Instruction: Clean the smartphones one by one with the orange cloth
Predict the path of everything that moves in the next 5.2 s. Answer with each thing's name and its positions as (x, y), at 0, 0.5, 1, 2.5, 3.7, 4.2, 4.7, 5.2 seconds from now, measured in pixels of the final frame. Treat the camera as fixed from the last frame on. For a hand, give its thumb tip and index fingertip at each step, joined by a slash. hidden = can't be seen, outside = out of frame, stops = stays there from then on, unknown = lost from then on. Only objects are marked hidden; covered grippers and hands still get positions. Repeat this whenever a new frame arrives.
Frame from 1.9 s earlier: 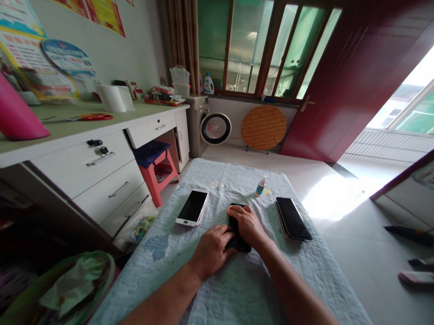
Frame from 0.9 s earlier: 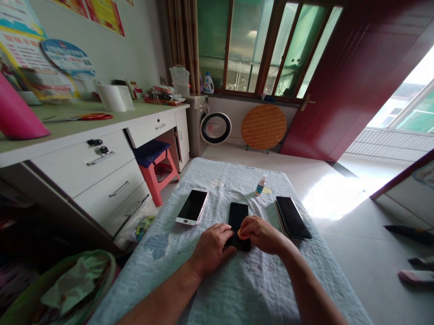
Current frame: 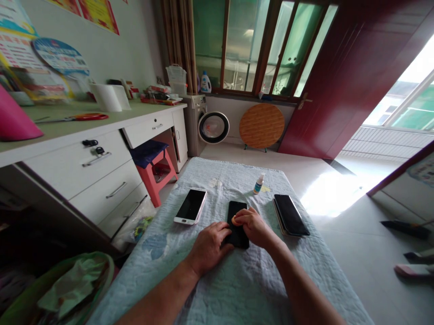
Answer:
orange cloth: (236, 220) (242, 204) (227, 209) (235, 239) (237, 221) (245, 239) (227, 239) (247, 243)
left hand: (235, 246)/(235, 235) (231, 244)/(234, 235) (232, 244)/(233, 231) (230, 244)/(234, 229) (231, 245)/(232, 217) (228, 244)/(234, 225) (234, 244)/(235, 226) (229, 245)/(234, 229)
right hand: (244, 222)/(233, 228) (246, 210)/(237, 209) (232, 213)/(222, 215) (245, 241)/(236, 251) (242, 228)/(233, 229) (249, 238)/(249, 251) (237, 242)/(227, 249) (250, 241)/(250, 254)

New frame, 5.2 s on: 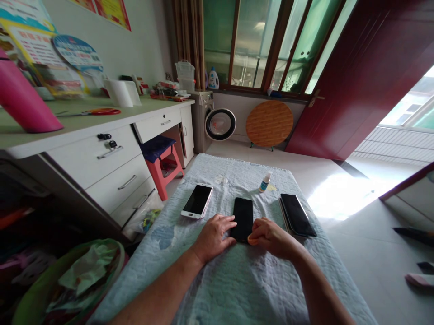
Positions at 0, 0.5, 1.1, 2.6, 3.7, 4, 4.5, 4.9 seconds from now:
orange cloth: (252, 240) (249, 217) (250, 232) (250, 223) (249, 210) (246, 213) (247, 204) (250, 199)
right hand: (255, 239)/(255, 251) (256, 225)/(245, 224) (252, 232)/(250, 241) (254, 225)/(250, 232) (252, 215)/(244, 214) (250, 218)/(240, 217) (250, 208)/(244, 210) (254, 206)/(247, 205)

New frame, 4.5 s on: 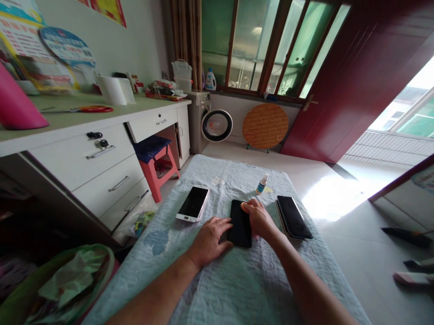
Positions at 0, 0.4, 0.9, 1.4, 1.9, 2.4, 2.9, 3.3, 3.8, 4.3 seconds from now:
orange cloth: (244, 207) (247, 202) (248, 201) (249, 200) (234, 198) (242, 199) (231, 218) (233, 222) (244, 209) (241, 206)
left hand: (233, 245)/(235, 227) (232, 245)/(236, 227) (235, 245)/(236, 228) (232, 245)/(235, 227) (236, 245)/(236, 228) (234, 245)/(236, 227) (235, 245)/(232, 212) (235, 244)/(232, 215) (236, 244)/(236, 226) (233, 244)/(236, 227)
right hand: (247, 210)/(241, 213) (250, 208)/(244, 207) (236, 204)/(230, 206) (251, 203)/(247, 205) (237, 199)/(234, 202) (244, 200)/(240, 205) (239, 221)/(228, 226) (236, 222)/(234, 231) (247, 212)/(240, 215) (244, 210)/(237, 209)

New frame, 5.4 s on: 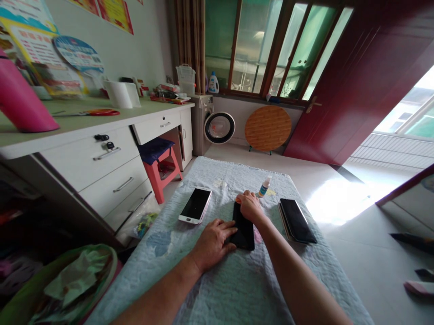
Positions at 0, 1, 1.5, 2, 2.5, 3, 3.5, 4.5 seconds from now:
orange cloth: (239, 200) (254, 208) (257, 232) (256, 220) (255, 210) (257, 240) (247, 234) (238, 213)
right hand: (241, 201)/(237, 203) (257, 210)/(254, 214) (259, 234)/(258, 243) unknown

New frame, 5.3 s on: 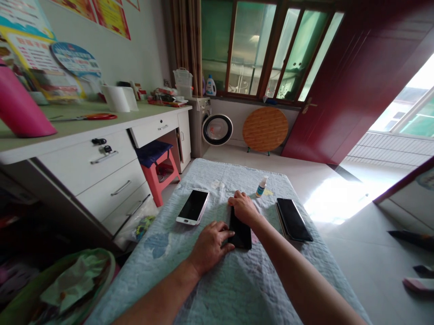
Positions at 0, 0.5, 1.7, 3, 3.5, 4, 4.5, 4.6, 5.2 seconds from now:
orange cloth: (231, 201) hidden hidden (234, 218) (237, 220) (237, 239) (242, 226) (242, 225) (246, 219)
right hand: (234, 205)/(230, 207) (228, 228)/(228, 229) (228, 228)/(227, 231) (239, 227)/(232, 225) (239, 226)/(234, 228) (242, 240)/(240, 252) (243, 228)/(243, 238) (243, 226)/(242, 236) (247, 221)/(246, 229)

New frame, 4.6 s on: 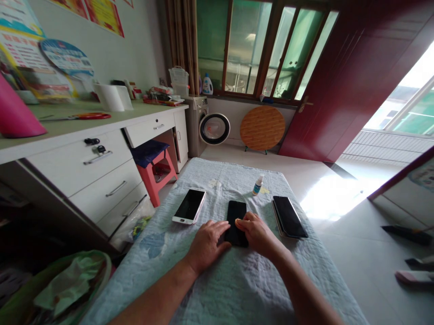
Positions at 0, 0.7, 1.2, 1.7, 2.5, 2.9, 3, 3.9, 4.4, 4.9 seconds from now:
orange cloth: (239, 223) (243, 217) (238, 230) (241, 232) (236, 236) (241, 226) (241, 220) (230, 217) (244, 205) (233, 207)
right hand: (239, 225)/(239, 234) (244, 220)/(243, 228) (241, 233)/(243, 242) (245, 233)/(247, 242) (242, 238)/(241, 246) (246, 230)/(245, 237) (246, 225)/(244, 231) (234, 218)/(233, 227) (246, 206)/(243, 211) (235, 208)/(233, 215)

